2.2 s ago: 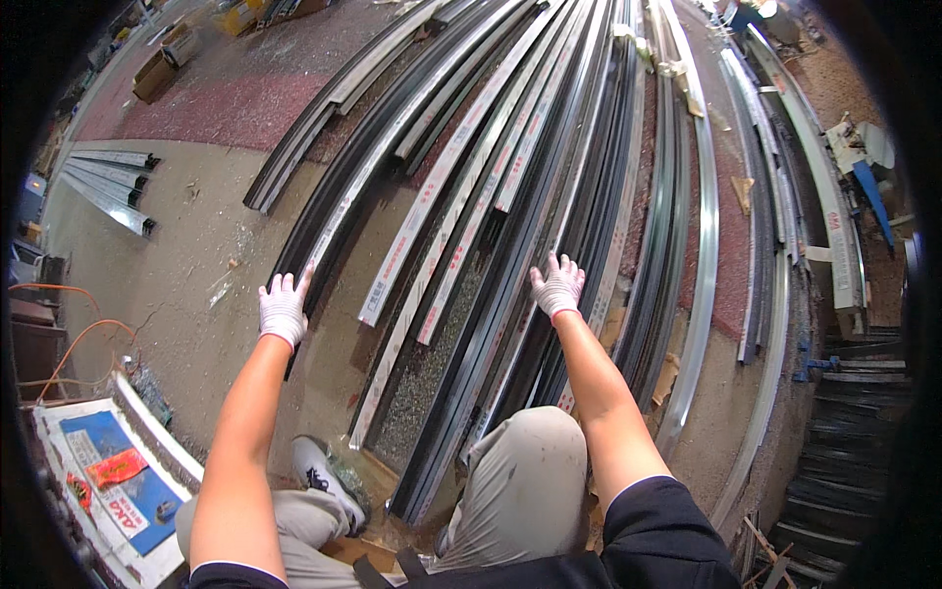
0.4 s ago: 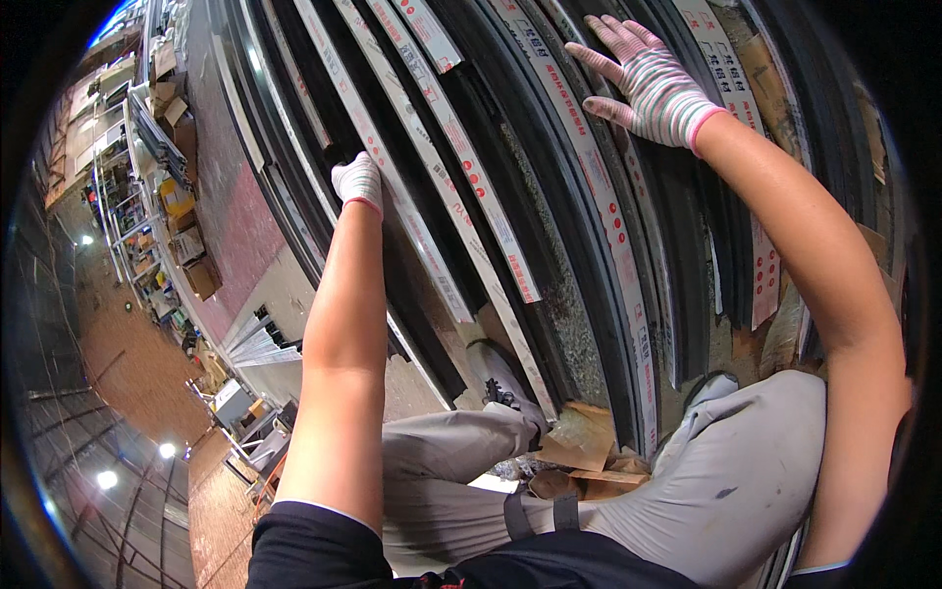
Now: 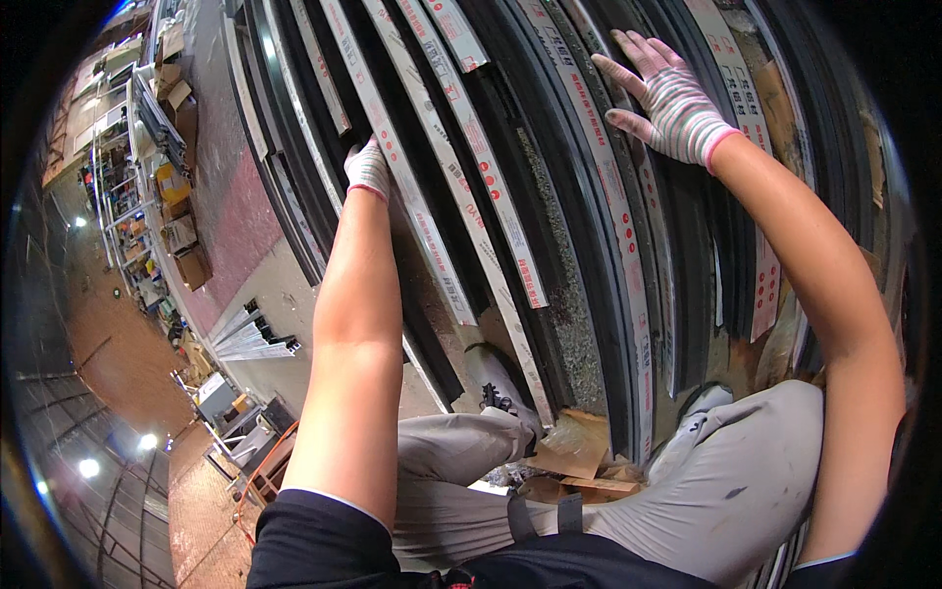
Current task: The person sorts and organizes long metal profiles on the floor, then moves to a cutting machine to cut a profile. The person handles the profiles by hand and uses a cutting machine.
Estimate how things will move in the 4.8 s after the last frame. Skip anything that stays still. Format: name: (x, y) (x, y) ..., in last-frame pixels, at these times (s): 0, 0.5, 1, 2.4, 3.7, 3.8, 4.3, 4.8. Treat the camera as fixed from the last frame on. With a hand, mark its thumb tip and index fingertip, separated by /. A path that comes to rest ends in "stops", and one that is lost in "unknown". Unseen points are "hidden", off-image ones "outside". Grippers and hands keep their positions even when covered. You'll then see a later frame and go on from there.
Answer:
long black profile with blue-logo white film: (309, 135) (309, 135) (309, 135) (309, 135) (324, 240) (320, 239) (284, 248) (277, 230)
left hand: (380, 132)/(370, 137) (376, 115)/(368, 135) (358, 113)/(360, 128) (392, 168)/(379, 156) (477, 368)/(451, 359) (477, 369)/(451, 360) (449, 390)/(431, 373) (434, 391)/(417, 368)
right hand: (617, 107)/(596, 52) (616, 104)/(599, 47) (618, 99)/(599, 46) (625, 111)/(605, 50) (639, 69)/(624, 19) (639, 69)/(624, 19) (644, 74)/(625, 24) (636, 83)/(623, 30)

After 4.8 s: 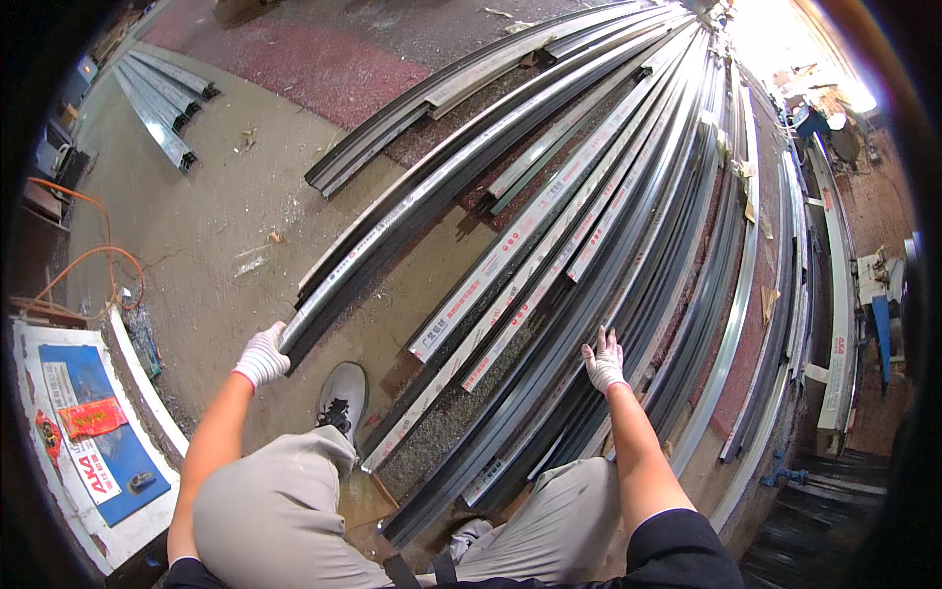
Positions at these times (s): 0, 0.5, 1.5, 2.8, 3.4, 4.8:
long black profile with blue-logo white film: (449, 169) (433, 198) (444, 179) (443, 190) (461, 182) (444, 190)
shorter dark profile with pale film: (559, 130) (559, 130) (572, 124) (559, 130) (568, 134) (523, 168)
left hand: (283, 360)/(283, 328) (288, 364)/(287, 325) (301, 378)/(298, 347) (295, 377)/(296, 347) (297, 378)/(296, 351) (295, 378)/(290, 338)
right hand: (582, 347)/(602, 326) (579, 303)/(604, 288) (508, 188)/(525, 196) (526, 188)/(526, 192) (515, 196)/(515, 199) (574, 345)/(595, 333)

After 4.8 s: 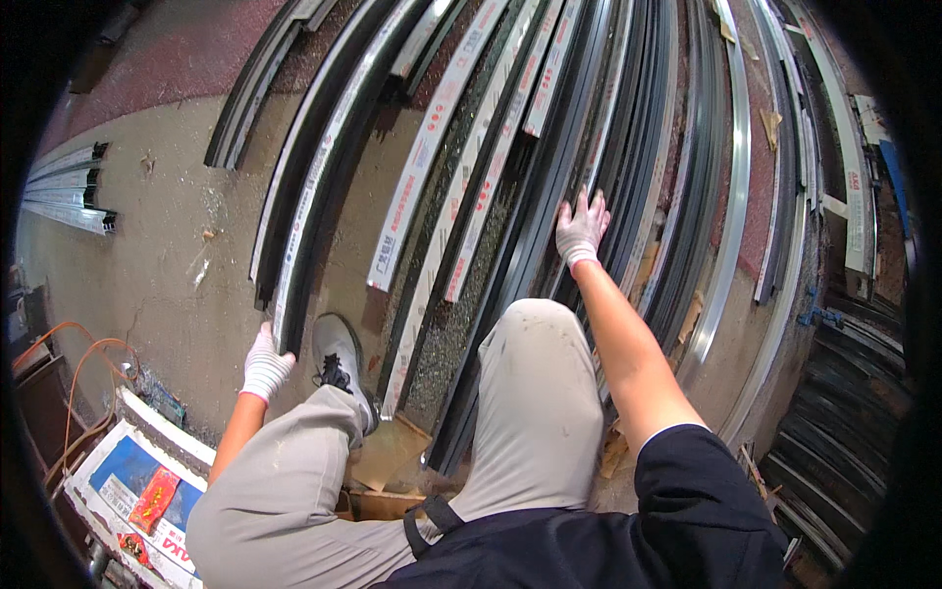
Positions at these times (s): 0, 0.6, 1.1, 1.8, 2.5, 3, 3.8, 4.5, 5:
long black profile with blue-logo white film: (353, 96) (325, 131) (326, 171) stops
left hand: (288, 356)/(268, 320) (282, 369)/(261, 340) (274, 378)/(253, 349) (288, 408)/(281, 386) (295, 393)/(295, 399) (244, 532)/(245, 533) (254, 570)/(245, 564) outside/(586, 573) (628, 511)/(616, 506)
right hand: (564, 206)/(584, 187) (559, 201)/(578, 185) (553, 208)/(580, 181) (565, 216)/(587, 195) (568, 223)/(586, 205) (515, 495)/(517, 476) outside/(548, 583) outside (750, 543)/(743, 537)

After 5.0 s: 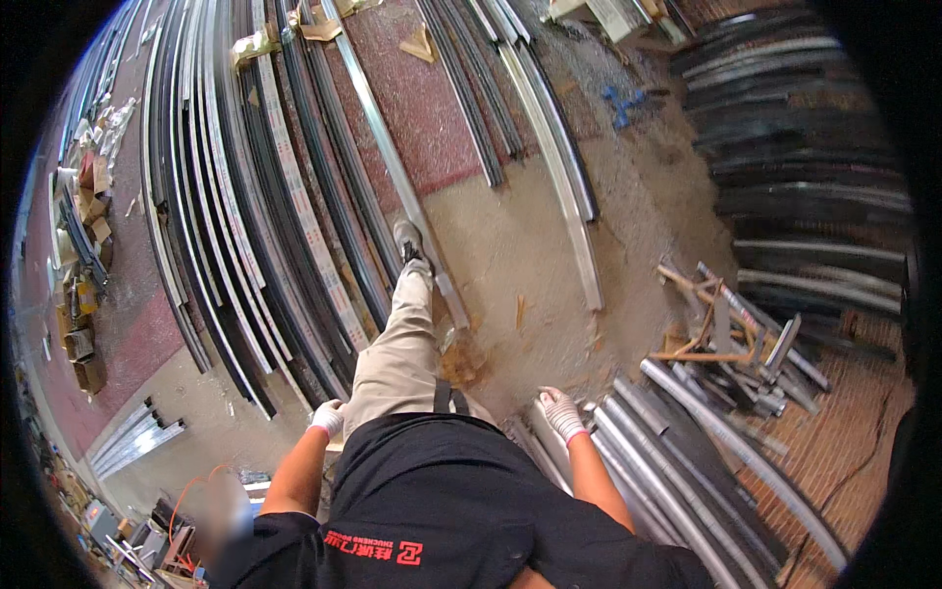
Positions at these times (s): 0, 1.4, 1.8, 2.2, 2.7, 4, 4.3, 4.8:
left hand: (349, 405)/(349, 405) (352, 149)/(354, 155) (310, 34)/(309, 45) (334, 112)/(334, 126) (302, 0)/(301, 8) outside outside outside
right hand: (540, 394)/(538, 390) (551, 78)/(557, 93) (549, 46)/(556, 62) outside/(530, 3) (500, 0)/(504, 13) (471, 20)/(486, 19) (463, 13)/(477, 13) outside

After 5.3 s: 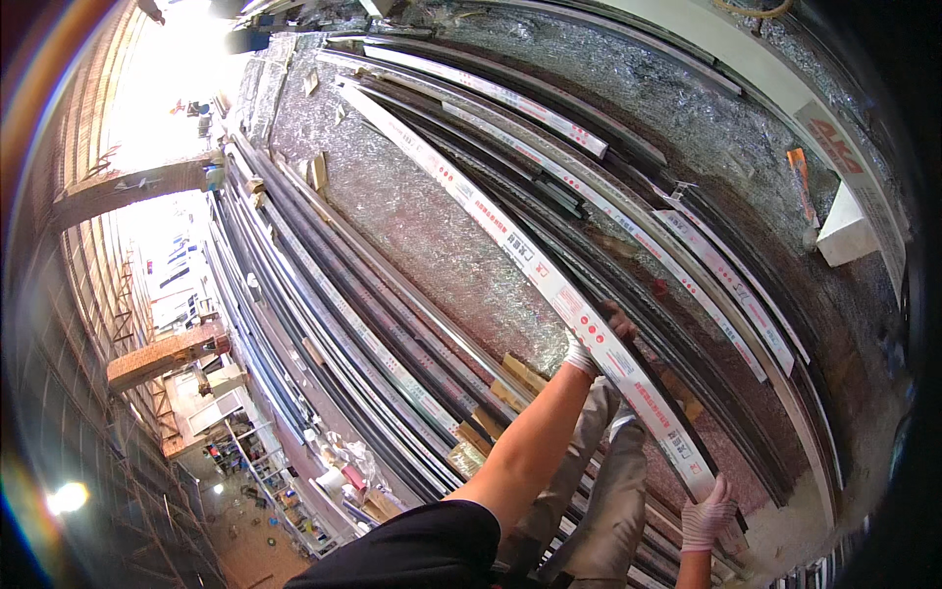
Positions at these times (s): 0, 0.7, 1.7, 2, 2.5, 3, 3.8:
grey grooved profile with red-printed film: (530, 262) (521, 332) (577, 369) (613, 360) (644, 380) (595, 355) (595, 355)
left hand: (585, 305)/(608, 310) (522, 340)/(559, 333) (580, 449)/(579, 440) (606, 494)/(606, 471) (629, 488)/(631, 460) (648, 454)/(661, 424) (668, 403)/(673, 367)
right hand: (694, 497)/(722, 474) (654, 491)/(681, 466) (654, 430)/(669, 422) (664, 397)/(672, 396) (693, 391)/(703, 384) (741, 347)/(753, 337) (735, 357)/(746, 346)

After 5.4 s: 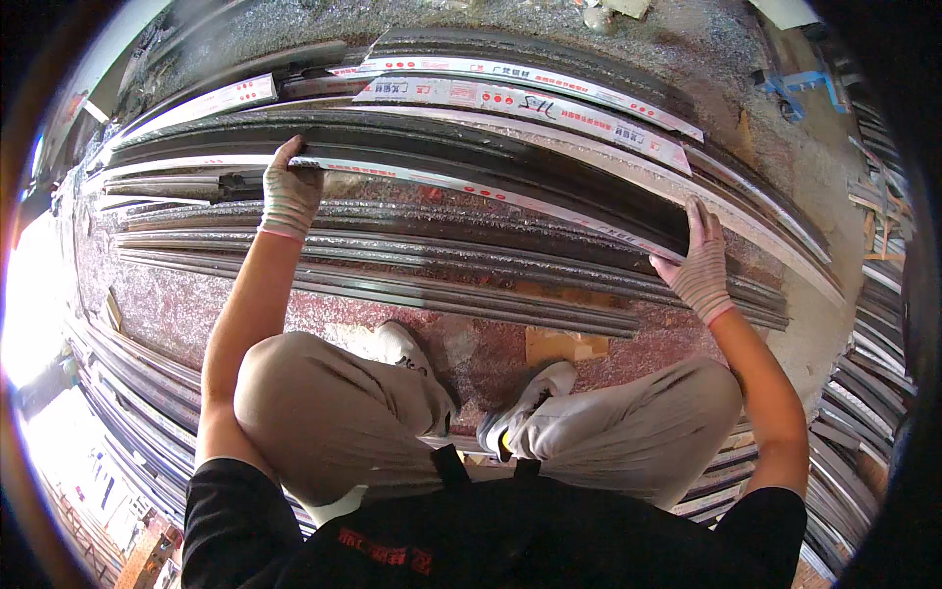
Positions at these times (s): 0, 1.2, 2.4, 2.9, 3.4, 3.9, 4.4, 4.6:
long black profile with narrow printed strip: (427, 162) (401, 122) stops
short mitred black profile with white film: (542, 71) (542, 71) (542, 71) (511, 59) (513, 51) (548, 53) (538, 47) (538, 47)
left hand: (293, 141)/(299, 143) (331, 117)/(341, 117) (361, 142)/(354, 136) (358, 163)/(353, 153) (362, 173)/(359, 159) (360, 177)/(360, 165) (369, 201)/(363, 181) (366, 203)/(360, 180)
right hand: (661, 255)/(688, 201) (662, 208)/(685, 157) (579, 93)/(597, 48) (573, 80)/(595, 58) (579, 73)/(595, 51) (610, 76)/(622, 72) (579, 137)/(583, 99) (585, 176)/(595, 134)

